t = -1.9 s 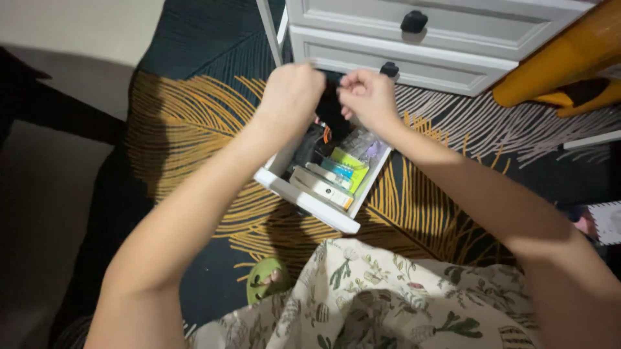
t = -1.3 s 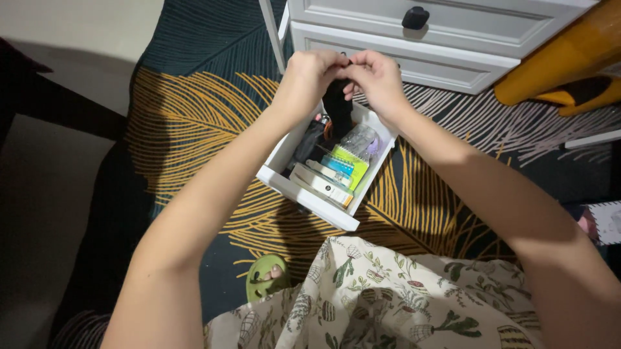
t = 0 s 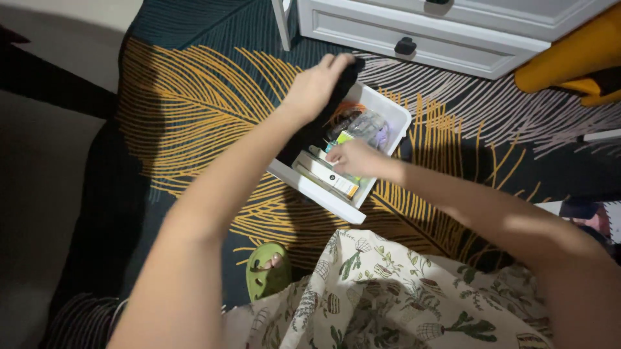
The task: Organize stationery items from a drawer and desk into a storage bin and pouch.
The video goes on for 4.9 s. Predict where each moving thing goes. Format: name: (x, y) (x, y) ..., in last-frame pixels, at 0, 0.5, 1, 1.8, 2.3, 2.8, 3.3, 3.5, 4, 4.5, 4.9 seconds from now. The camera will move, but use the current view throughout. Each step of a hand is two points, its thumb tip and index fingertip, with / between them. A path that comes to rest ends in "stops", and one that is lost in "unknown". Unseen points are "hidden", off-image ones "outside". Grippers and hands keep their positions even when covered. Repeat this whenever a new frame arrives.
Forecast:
white plastic drawer: (338, 150) (338, 150) (338, 143) (302, 144) stops
black fabric pouch: (322, 111) (326, 102) (305, 119) stops
yellow highlighter: hidden hidden hidden hidden (287, 135) (285, 115) (423, 110) (565, 172) outside outside outside
left hand: (329, 78)/(346, 61) (329, 122)/(334, 96) (291, 146)/(253, 119) (281, 151)/(276, 143) (273, 132)/(273, 129) (287, 81)/(300, 94) (460, 81)/(449, 106) (558, 172)/(567, 156) outside outside outside
right hand: (336, 170)/(329, 159) (320, 185)/(309, 152) (323, 136)/(322, 132) (329, 129)/(326, 122) (284, 124)/(283, 126) (310, 121)/(305, 114) (476, 84)/(472, 78) outside/(620, 171) outside outside outside

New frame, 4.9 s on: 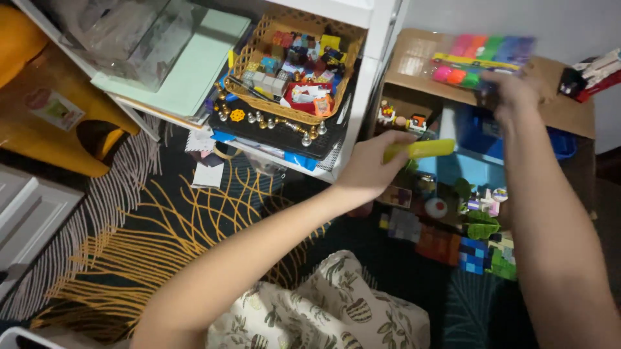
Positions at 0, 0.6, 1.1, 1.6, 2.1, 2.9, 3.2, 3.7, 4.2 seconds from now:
yellow highlighter: (419, 150) (132, 184) (69, 330) (94, 333) (56, 296) (109, 305) (128, 309) (60, 314) (60, 314)
clear pack of colored highlighters: (480, 62) (326, 202) (227, 259) (199, 263) (199, 268) (189, 270) (196, 271) (202, 264) (205, 260)
left hand: (406, 152)/(410, 135) (187, 156)/(182, 140) (157, 294)/(133, 293) (198, 291)/(183, 287) (156, 253)/(141, 236) (194, 281)/(183, 267) (192, 287)/(192, 272) (200, 266)/(166, 249) (217, 271)/(215, 260)
right hand: (480, 73)/(485, 67) (361, 216)/(362, 205) (251, 253)/(253, 230) (207, 248)/(198, 235) (209, 241)/(197, 236) (205, 291)/(183, 278) (212, 291)/(195, 278) (233, 222)/(234, 206) (223, 250)/(216, 227)

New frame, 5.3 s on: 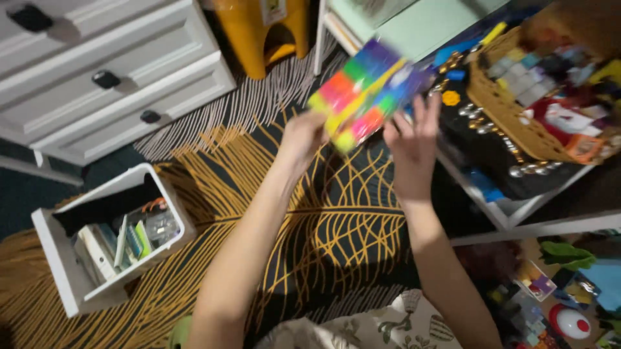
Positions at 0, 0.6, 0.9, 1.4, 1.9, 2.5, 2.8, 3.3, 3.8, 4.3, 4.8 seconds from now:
yellow highlighter: (330, 123) (395, 52) (396, 52) (396, 52) hidden hidden hidden hidden hidden hidden hidden
clear pack of colored highlighters: (369, 95) (420, 38) (419, 39) (419, 39) hidden hidden hidden hidden hidden hidden hidden
small clear box of clips: (160, 228) (160, 228) (160, 228) (160, 228) (160, 228) (160, 228) (157, 213) (143, 176) (168, 223) (105, 222) (105, 222)
dark translucent clip dispenser: hidden hidden hidden hidden hidden (95, 211) (95, 211) (95, 211) (92, 199) outside outside
left hand: (324, 114)/(331, 121) (377, 52)/(361, 44) (312, 123)/(311, 110) (164, 165)/(163, 158) (125, 230)/(130, 226) (162, 235)/(157, 223) (161, 251)/(145, 219) (125, 237)/(103, 222) (117, 206)/(107, 198) outside outside
right hand: (389, 131)/(434, 95) (404, 157)/(412, 139) (376, 158)/(372, 148) (244, 183)/(245, 177) (169, 210)/(156, 211) (187, 230)/(164, 206) (178, 221)/(158, 202) (148, 184)/(143, 175) (162, 222)/(148, 211) (66, 156)/(51, 143) (73, 156)/(61, 143)

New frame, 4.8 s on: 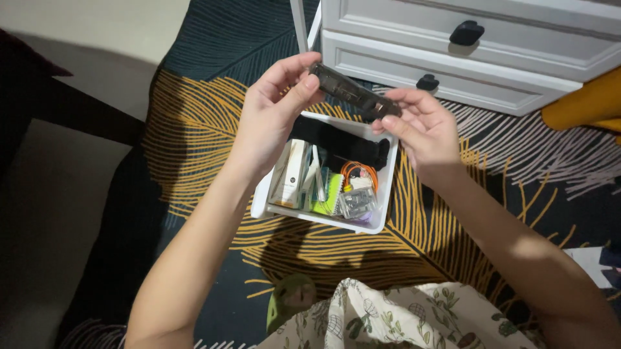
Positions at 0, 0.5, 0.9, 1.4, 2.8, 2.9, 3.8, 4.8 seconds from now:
white plastic drawer: (327, 171) (327, 171) (327, 171) (327, 171) (327, 171) (327, 171) (319, 137) (371, 70)
small clear box of clips: (357, 202) (357, 187) (325, 138) (314, 138) (335, 194) (339, 197) hidden hidden
small clear box of clips: (342, 200) (342, 200) (342, 200) hidden (374, 142) (378, 143) (414, 147) (460, 76)
dark translucent clip dispenser: (354, 92) (418, 144) (400, 165) hidden (411, 142) (412, 145) (439, 162) (549, 67)
left hand: (313, 81)/(317, 58) (359, 198)/(359, 174) (323, 160)/(315, 131) (306, 143)/(300, 125) (328, 188)/(335, 173) (320, 182)/(332, 169) (295, 159)/(252, 146) (273, 66)/(284, 33)
right hand: (390, 120)/(389, 96) (427, 120)/(416, 130) (383, 167)/(381, 161) (340, 208)/(342, 183) (387, 138)/(390, 141) (389, 138)/(386, 139) (432, 144)/(419, 150) (479, 75)/(454, 98)

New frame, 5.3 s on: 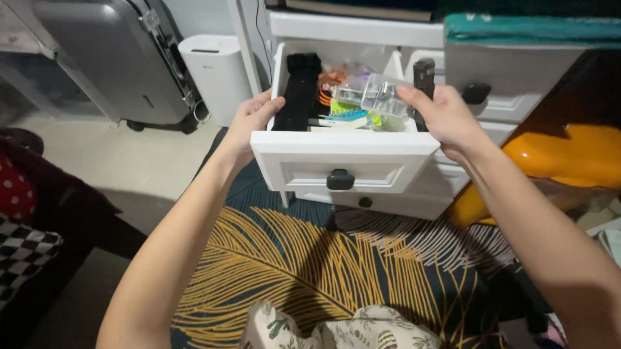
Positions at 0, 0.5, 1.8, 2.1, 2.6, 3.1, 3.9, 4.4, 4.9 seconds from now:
white plastic drawer: (344, 116) (334, 107) (347, 69) (344, 55) (344, 55) (344, 55) hidden hidden hidden
small clear box of clips: (386, 95) (376, 90) (354, 75) (339, 69) outside hidden outside outside outside
dark translucent clip dispenser: (423, 89) (411, 85) (385, 85) (371, 82) (402, 26) outside outside outside outside
left hand: (281, 100)/(294, 91) (278, 79)/(287, 69) (343, 39)/(338, 23) (335, 51)/(337, 30) (363, 15)/outside outside outside outside outside
right hand: (403, 90)/(396, 103) (391, 86)/(383, 98) (369, 72)/(361, 84) (355, 69)/(348, 82) (372, 16)/(374, 43) outside outside outside outside

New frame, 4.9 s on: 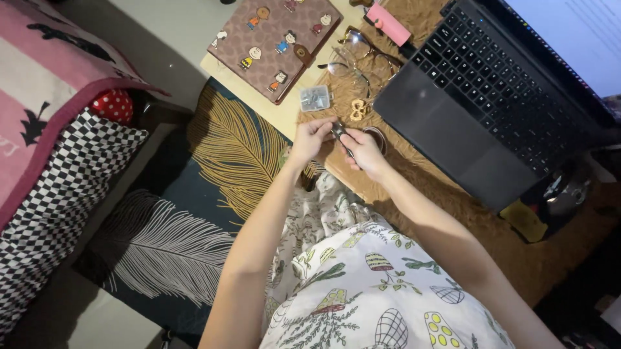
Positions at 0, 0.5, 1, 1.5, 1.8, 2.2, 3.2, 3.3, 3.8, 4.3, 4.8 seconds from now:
small clear box of clips: (314, 99) (314, 99) (314, 99) (314, 99) (314, 99) (314, 99) (315, 97) (316, 97) (335, 116) (331, 125) (362, 115)
dark translucent clip dispenser: (344, 141) (342, 139) (349, 148) (362, 109) (359, 100) (358, 102) (335, 128) (336, 127) hidden hidden hidden
left hand: (329, 124)/(336, 119) (331, 129)/(337, 123) (324, 120)/(326, 114) (333, 125)/(332, 114) (335, 130)/(338, 120) (326, 139)/(340, 129) (309, 115)/(309, 78) (309, 114)/(309, 81) (332, 136)/(328, 102) (332, 124)/(326, 110) (356, 117)/(353, 89)
right hand: (342, 137)/(337, 140) (339, 135)/(334, 142) (347, 133)/(339, 140) (370, 103)/(363, 92) (366, 96)/(362, 84) (364, 97)/(359, 88) (336, 123)/(337, 113) (336, 122)/(337, 112) (350, 96)/(322, 100) (339, 103)/(316, 102) (382, 98)/(353, 109)

